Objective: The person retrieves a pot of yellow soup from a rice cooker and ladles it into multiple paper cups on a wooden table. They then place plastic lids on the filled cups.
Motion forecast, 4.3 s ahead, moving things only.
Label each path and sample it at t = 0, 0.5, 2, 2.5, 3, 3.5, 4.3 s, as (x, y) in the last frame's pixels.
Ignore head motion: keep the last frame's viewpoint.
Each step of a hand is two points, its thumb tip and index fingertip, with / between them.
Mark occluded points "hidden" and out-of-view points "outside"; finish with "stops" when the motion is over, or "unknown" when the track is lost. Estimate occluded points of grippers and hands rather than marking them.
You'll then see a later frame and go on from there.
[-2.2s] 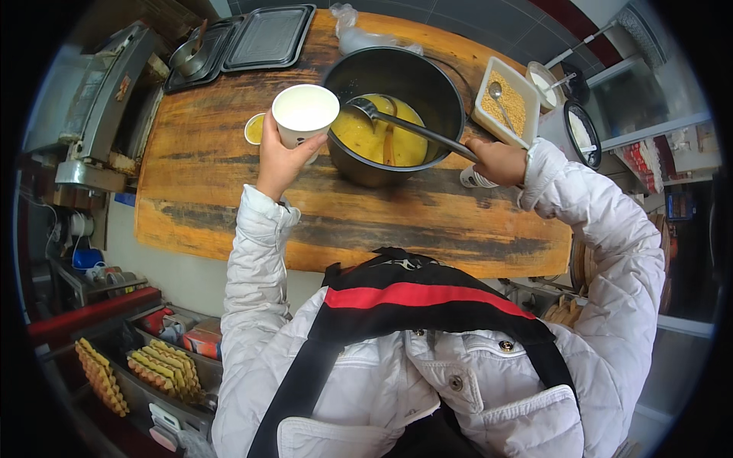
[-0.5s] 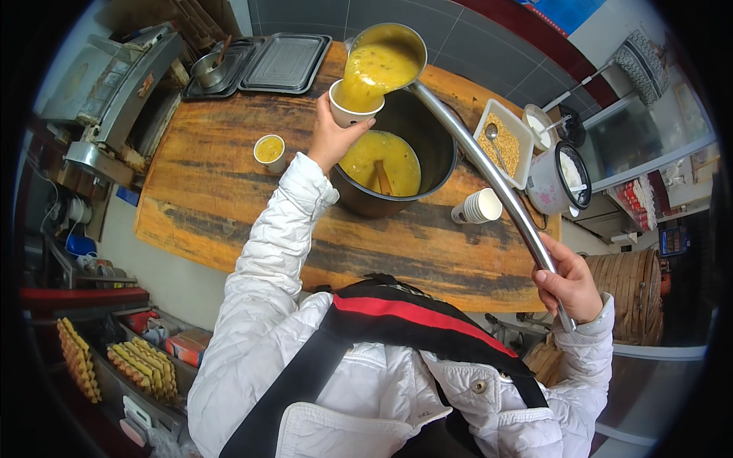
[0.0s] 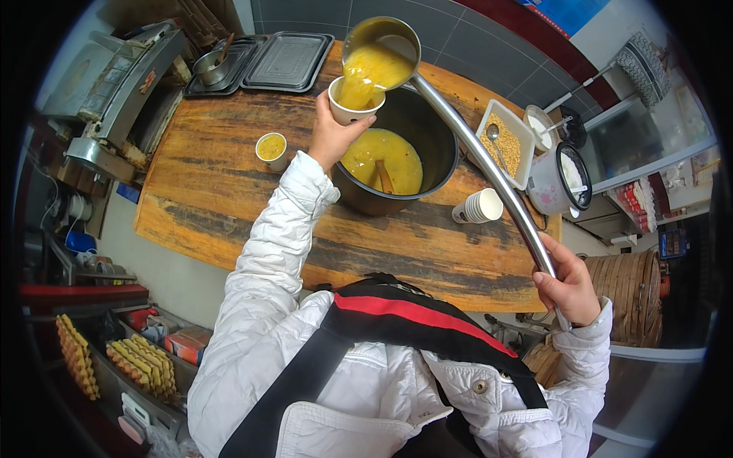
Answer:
long-handled steel ladle: (470, 142) (459, 135) (432, 183) (440, 184) (440, 184) (440, 184) (426, 176)
white paper cup: (354, 104) (346, 102) (267, 185) stops
white paper cup: (488, 205) (488, 205) (488, 205) (488, 205) (491, 205) (534, 151) (296, 190)
left hand: (373, 119)/(339, 88) (368, 117)/(332, 86) (295, 196)/(261, 187) (288, 197)/(257, 190) (293, 229)/(275, 220) (476, 183)/(479, 127) (315, 207)/(285, 172)
right hand: (537, 279)/(535, 237) (528, 282)/(529, 238) (494, 194)/(479, 208) (497, 236)/(503, 220) (490, 228)/(494, 223) (546, 177)/(547, 172) (467, 195)/(460, 193)

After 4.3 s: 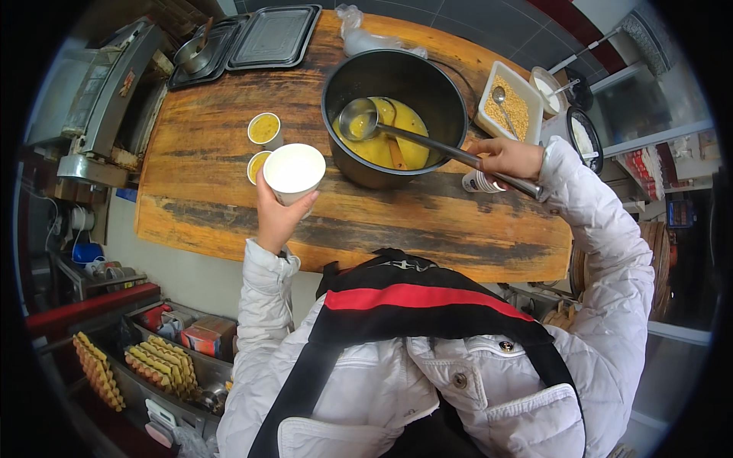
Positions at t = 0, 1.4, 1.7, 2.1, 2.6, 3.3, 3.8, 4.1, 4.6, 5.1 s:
long-handled steel ladle: (433, 144) (479, 141) (484, 131) (488, 124) (487, 119) (483, 110) (477, 93) (468, 83) (465, 82) (451, 149)
white paper cup: (293, 175) (345, 89) (352, 79) (353, 74) (353, 72) (346, 70) (337, 67) (333, 67) (315, 68) (225, 109)
left hand: (316, 191)/(280, 157) (363, 107)/(322, 73) (373, 96)/(331, 63) (376, 91)/(333, 58) (377, 90)/(332, 55) (373, 85)/(327, 53) (367, 82)/(319, 52) (363, 81)/(314, 53) (346, 80)/(297, 58) (258, 114)/(211, 102)
right hand: (480, 166)/(472, 164) (558, 264)/(546, 220) (563, 269)/(554, 219) (562, 271)/(556, 219) (563, 272)/(558, 218) (560, 273)/(561, 219) (559, 271)/(563, 219) (560, 268)/(564, 222) (551, 260)/(557, 214) (522, 208)/(507, 187)

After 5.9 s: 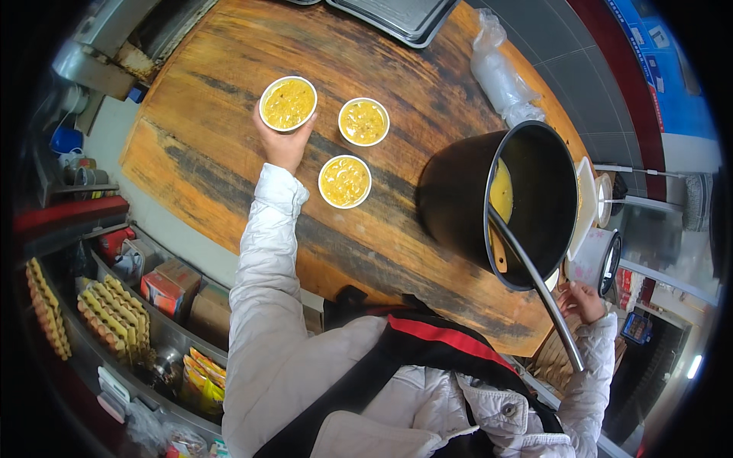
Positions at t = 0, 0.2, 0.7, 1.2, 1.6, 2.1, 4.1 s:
long-handled steel ladle: (521, 254) (521, 254) (521, 254) (521, 254) (521, 254) (521, 254) (542, 275)
white paper cup: hidden hidden hidden (540, 268) (552, 266) (514, 304) (478, 205)
left hand: (314, 117)/(264, 98) (315, 124)/(270, 103) (283, 154)/(238, 142) (434, 289)/(436, 285) (509, 328)/(516, 314) (516, 339)/(527, 295) (506, 277)/(488, 210)
right hand: (575, 285)/(565, 291) (565, 284)/(567, 283) (529, 290)/(536, 282) (532, 290)/(535, 286) (550, 285)/(553, 281) (553, 331)/(552, 322) (557, 362)/(556, 330)

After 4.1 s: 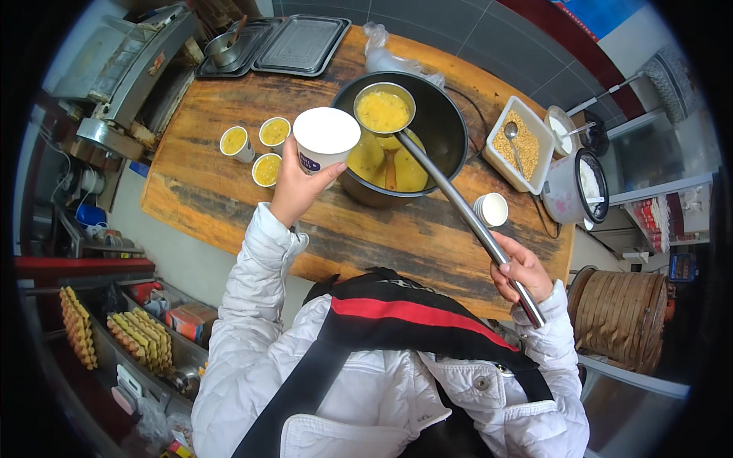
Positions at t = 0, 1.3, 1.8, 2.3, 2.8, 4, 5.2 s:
long-handled steel ladle: (444, 185) (469, 151) (466, 135) (460, 114) (467, 117) (435, 179) (426, 112)
white paper cup: (324, 139) (338, 110) (332, 107) (330, 107) (321, 106) (221, 178) (290, 115)
left hand: (344, 168)/(314, 132) (358, 131)/(326, 92) (355, 128)/(319, 95) (351, 129)/(316, 97) (344, 129)/(308, 99) (242, 182)/(212, 181) (313, 132)/(275, 107)
right hand: (502, 266)/(488, 233) (536, 307)/(535, 245) (535, 308)/(538, 247) (539, 305)/(542, 253) (534, 302)/(537, 247) (477, 210)/(464, 194) (508, 298)/(509, 244)

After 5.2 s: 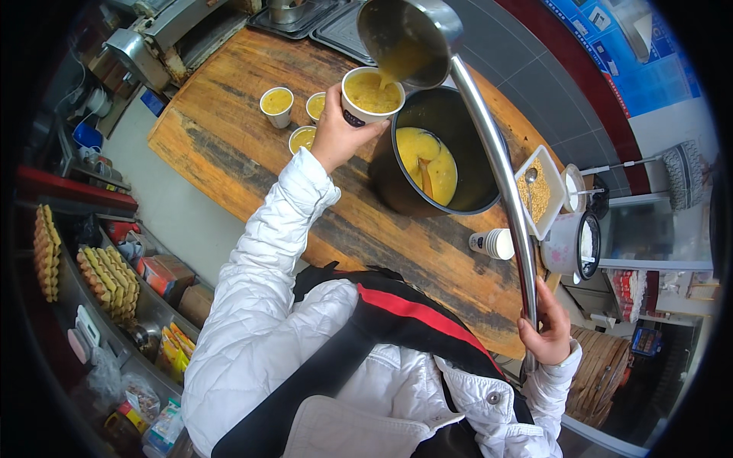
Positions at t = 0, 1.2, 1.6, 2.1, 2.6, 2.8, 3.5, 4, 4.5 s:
long-handled steel ladle: (493, 143) (465, 198) (469, 201) (473, 211) (482, 199) (481, 189) (437, 150) (403, 147) (392, 151)
white paper cup: (371, 97) (244, 138) (250, 137) stops
left hand: (385, 123)/(353, 84) (269, 150)/(238, 141) (272, 147)/(240, 144) (273, 146)/(239, 143) (274, 180)/(249, 171) (276, 185)/(254, 175) (279, 185)/(258, 174) (281, 186)/(260, 174) unknown
right hand: (521, 325)/(536, 280) (493, 255)/(495, 226) (512, 257)/(507, 237) (504, 309)/(498, 281) (509, 318)/(503, 283) (513, 310)/(503, 275) (478, 243)/(469, 209) (443, 223)/(438, 191) (425, 227)/(425, 192)

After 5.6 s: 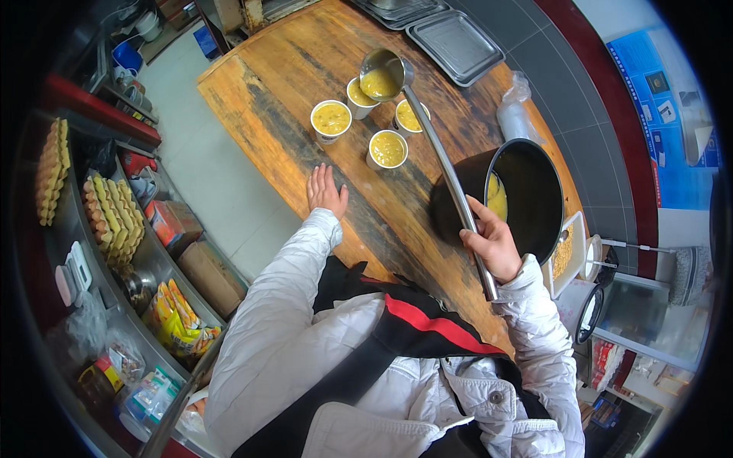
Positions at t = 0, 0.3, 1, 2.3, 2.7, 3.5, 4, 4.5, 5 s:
long-handled steel ladle: (442, 158) (445, 158) (468, 202) (525, 235) (542, 276) (458, 192) (412, 177) (425, 185) (543, 259)
right hand: (463, 235)/(465, 200) (464, 237)/(469, 202) (497, 301)/(494, 263) (535, 345)/(530, 310) (540, 365)/(541, 336) (490, 291)/(485, 252) (442, 267)/(444, 231) (450, 271)/(448, 236) (543, 349)/(539, 317)

